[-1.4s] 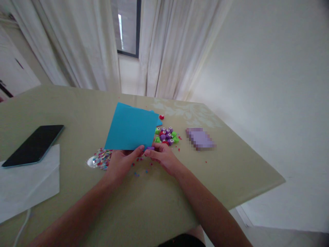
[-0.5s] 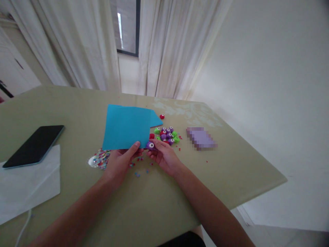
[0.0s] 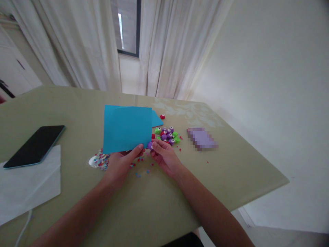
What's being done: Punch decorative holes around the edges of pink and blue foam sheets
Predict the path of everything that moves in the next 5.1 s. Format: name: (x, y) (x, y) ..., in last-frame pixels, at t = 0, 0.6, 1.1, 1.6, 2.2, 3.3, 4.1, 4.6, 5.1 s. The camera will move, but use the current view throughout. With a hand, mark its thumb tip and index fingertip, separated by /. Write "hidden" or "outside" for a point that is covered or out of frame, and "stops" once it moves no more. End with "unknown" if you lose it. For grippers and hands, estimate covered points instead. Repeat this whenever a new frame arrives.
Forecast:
blue square sheet: (128, 128) (129, 128) (129, 136) (129, 134) (128, 131) (130, 128) (143, 136) (127, 135) (121, 130)
small purple craft punch: (150, 146) (151, 146) (150, 146) (150, 147) (149, 148) (150, 149) (166, 135) (153, 146) (151, 148)
right hand: (152, 143)/(151, 143) (150, 144)/(151, 143) (146, 146)/(147, 150) (144, 149)/(148, 151) (144, 149)/(149, 155) (142, 153)/(149, 156) (163, 134)/(160, 135) (148, 149)/(147, 143) (144, 154)/(147, 152)

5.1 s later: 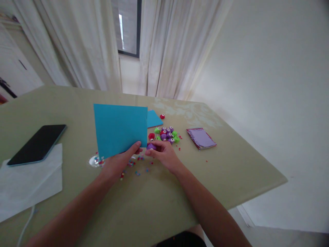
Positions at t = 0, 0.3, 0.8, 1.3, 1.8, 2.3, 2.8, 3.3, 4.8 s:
blue square sheet: (121, 129) (123, 130) (121, 129) (125, 129) (129, 129) (129, 128) (130, 129) (132, 129) (147, 129)
small purple craft punch: (151, 147) (150, 148) (149, 149) (148, 149) (147, 149) (148, 148) (148, 149) (148, 149) (162, 137)
right hand: (143, 152)/(146, 151) (141, 154)/(146, 154) (141, 155)/(146, 155) (141, 154)/(145, 155) (142, 153)/(146, 156) (142, 151)/(146, 155) (142, 152)/(146, 155) (141, 152)/(145, 154) (159, 137)/(157, 134)

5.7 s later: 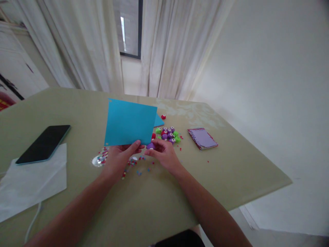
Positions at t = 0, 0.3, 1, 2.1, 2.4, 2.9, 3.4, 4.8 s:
right hand: (142, 153)/(148, 149) (142, 152)/(151, 152) (143, 151)/(149, 150) (143, 152)/(147, 149) (143, 152)/(147, 150) (143, 152)/(147, 150) (145, 148)/(147, 146) (149, 144)/(148, 141)

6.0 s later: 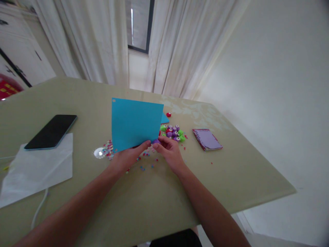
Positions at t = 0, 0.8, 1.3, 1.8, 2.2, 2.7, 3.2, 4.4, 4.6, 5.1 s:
blue square sheet: (136, 123) (138, 123) (139, 124) (138, 123) (134, 121) (146, 128) (152, 122) (143, 126) (146, 122) (133, 119)
small purple craft punch: (156, 143) (156, 143) (157, 143) (156, 142) (171, 134) (176, 133) (172, 132) (162, 143) (161, 143) (159, 142)
left hand: (146, 141)/(145, 142) (146, 141)/(145, 142) (147, 142)/(146, 144) (148, 142)/(146, 145) (147, 140)/(144, 142) (141, 148)/(137, 153) (145, 140)/(145, 138) (149, 141)/(137, 152) (149, 141)/(139, 148) (144, 135)/(140, 139)
right hand: (152, 144)/(154, 143) (152, 144)/(154, 145) (150, 145)/(155, 147) (150, 145)/(155, 148) (173, 131)/(168, 131) (177, 131)/(173, 130) (170, 132)/(167, 131) (152, 149)/(156, 141) (151, 148)/(156, 142) (151, 145)/(155, 142)

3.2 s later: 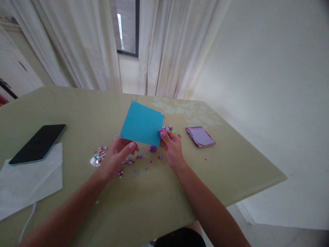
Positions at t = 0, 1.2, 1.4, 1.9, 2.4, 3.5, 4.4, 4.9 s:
blue square sheet: (142, 124) (133, 129) (136, 126) (123, 123) (125, 126) hidden (128, 127) (129, 127)
small purple craft punch: (162, 133) (153, 144) (152, 145) (150, 144) (151, 143) (148, 146) stops
left hand: (135, 143)/(137, 141) (141, 144)/(129, 156) (140, 144)/(131, 151) (135, 138)/(132, 143) (137, 144)/(135, 145) unknown
right hand: (160, 132)/(159, 132) (143, 151)/(147, 143) (143, 150)/(147, 144) (142, 148)/(148, 144) (144, 146)/(149, 143) (141, 149)/(148, 148) stops

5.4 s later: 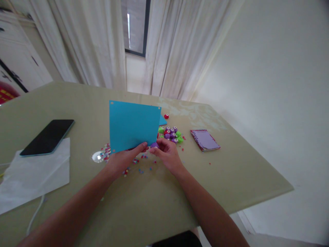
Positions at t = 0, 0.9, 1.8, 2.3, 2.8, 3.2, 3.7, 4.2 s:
blue square sheet: (135, 125) (136, 126) (135, 125) (136, 125) (136, 125) (134, 124) (128, 122) (136, 117)
right hand: (148, 149)/(151, 147) (147, 148)/(154, 149) (147, 148)/(152, 148) (147, 148)/(153, 147) (148, 146)/(154, 148) (145, 150)/(151, 148) (146, 153)/(150, 145) (152, 144)/(154, 138)

